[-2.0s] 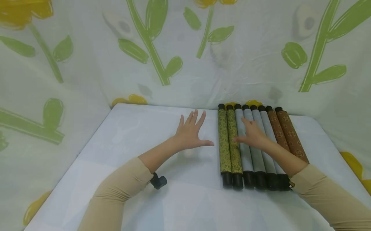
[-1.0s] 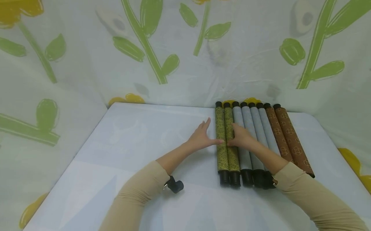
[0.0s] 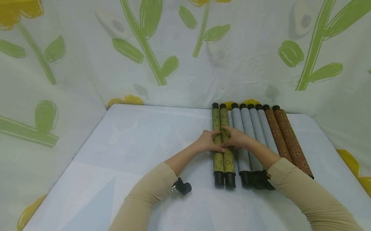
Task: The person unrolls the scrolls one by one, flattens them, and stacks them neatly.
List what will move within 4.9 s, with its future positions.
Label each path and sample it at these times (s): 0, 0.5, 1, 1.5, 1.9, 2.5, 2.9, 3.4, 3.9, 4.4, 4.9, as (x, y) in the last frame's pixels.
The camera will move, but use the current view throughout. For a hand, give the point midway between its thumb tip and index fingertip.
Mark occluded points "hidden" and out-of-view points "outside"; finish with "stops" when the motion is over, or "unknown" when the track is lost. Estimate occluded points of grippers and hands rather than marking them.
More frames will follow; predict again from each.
green patterned scroll: (222, 142) (220, 143) (218, 142) (210, 140) (199, 140) (185, 138) (176, 137) (166, 138) stops
left hand: (223, 141) (222, 140) (220, 140) (211, 139) (201, 139) (186, 139) (177, 138) (166, 137) (163, 136) stops
right hand: (221, 135) (219, 135) (217, 134) (209, 133) (199, 132) (184, 132) (174, 131) (165, 131) (162, 130) (165, 130) (168, 132)

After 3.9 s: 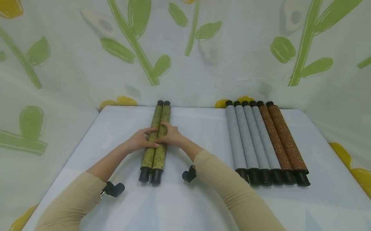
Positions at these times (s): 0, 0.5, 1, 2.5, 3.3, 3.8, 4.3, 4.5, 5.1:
left hand: (157, 137) (156, 138) (155, 138) (148, 138) (143, 137) (142, 138) (135, 137) (136, 137) (134, 139)
right hand: (157, 131) (160, 131) (162, 133) (167, 134) (176, 132) (176, 133) (181, 132) stops

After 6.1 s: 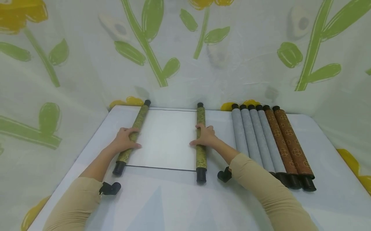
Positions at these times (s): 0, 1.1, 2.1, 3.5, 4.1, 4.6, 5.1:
left hand: (138, 138) (132, 138) (124, 137) (115, 135) (111, 136) (108, 136) (106, 133)
right hand: (192, 134) (201, 135) (210, 136) (211, 137) (215, 134) stops

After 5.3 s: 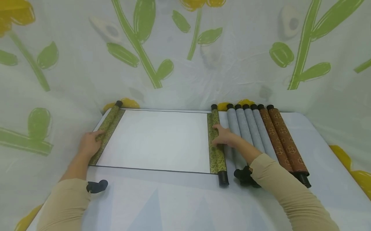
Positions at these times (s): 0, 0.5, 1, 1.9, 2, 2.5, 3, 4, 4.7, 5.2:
left hand: (99, 136) (104, 136) (114, 127) (144, 126) (148, 126) (169, 127) (189, 128) (216, 133) (234, 134) (241, 137)
right hand: (211, 135) (212, 134) (215, 129) (231, 126) (233, 126) (242, 128) (243, 132) (240, 133) stops

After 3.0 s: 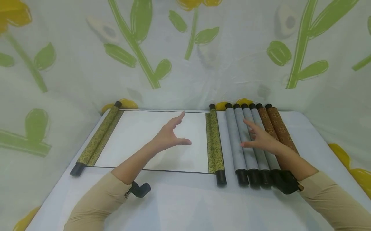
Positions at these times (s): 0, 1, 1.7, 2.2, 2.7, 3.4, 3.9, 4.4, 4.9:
light gray scroll: (241, 143) (241, 143) (238, 142) (237, 142) (237, 141) (237, 135) (235, 135) (228, 136) (223, 137)
left hand: (187, 127) (214, 132) (233, 134) (239, 136) (240, 140) (242, 133) (240, 131) (224, 130) (219, 131)
right hand: (241, 131) (239, 132) (237, 132) (237, 132) (234, 133) (236, 124) (235, 122) (234, 122) (228, 123)

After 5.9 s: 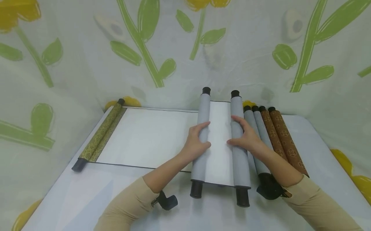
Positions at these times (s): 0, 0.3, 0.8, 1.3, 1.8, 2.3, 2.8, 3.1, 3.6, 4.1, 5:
light gray scroll: (220, 141) (218, 141) (215, 141) (215, 142) (214, 143) (213, 141) (212, 142) (211, 144) (211, 143) (209, 143) (207, 142)
left hand: (208, 133) (203, 132) (198, 133) (194, 132) (192, 133) (188, 132) (188, 134) (183, 132) (181, 134) (175, 132) (168, 131)
right hand: (230, 129) (234, 127) (231, 128) (237, 128) (235, 130) (239, 129) (237, 131) (239, 130) (238, 132) (244, 130) (248, 129)

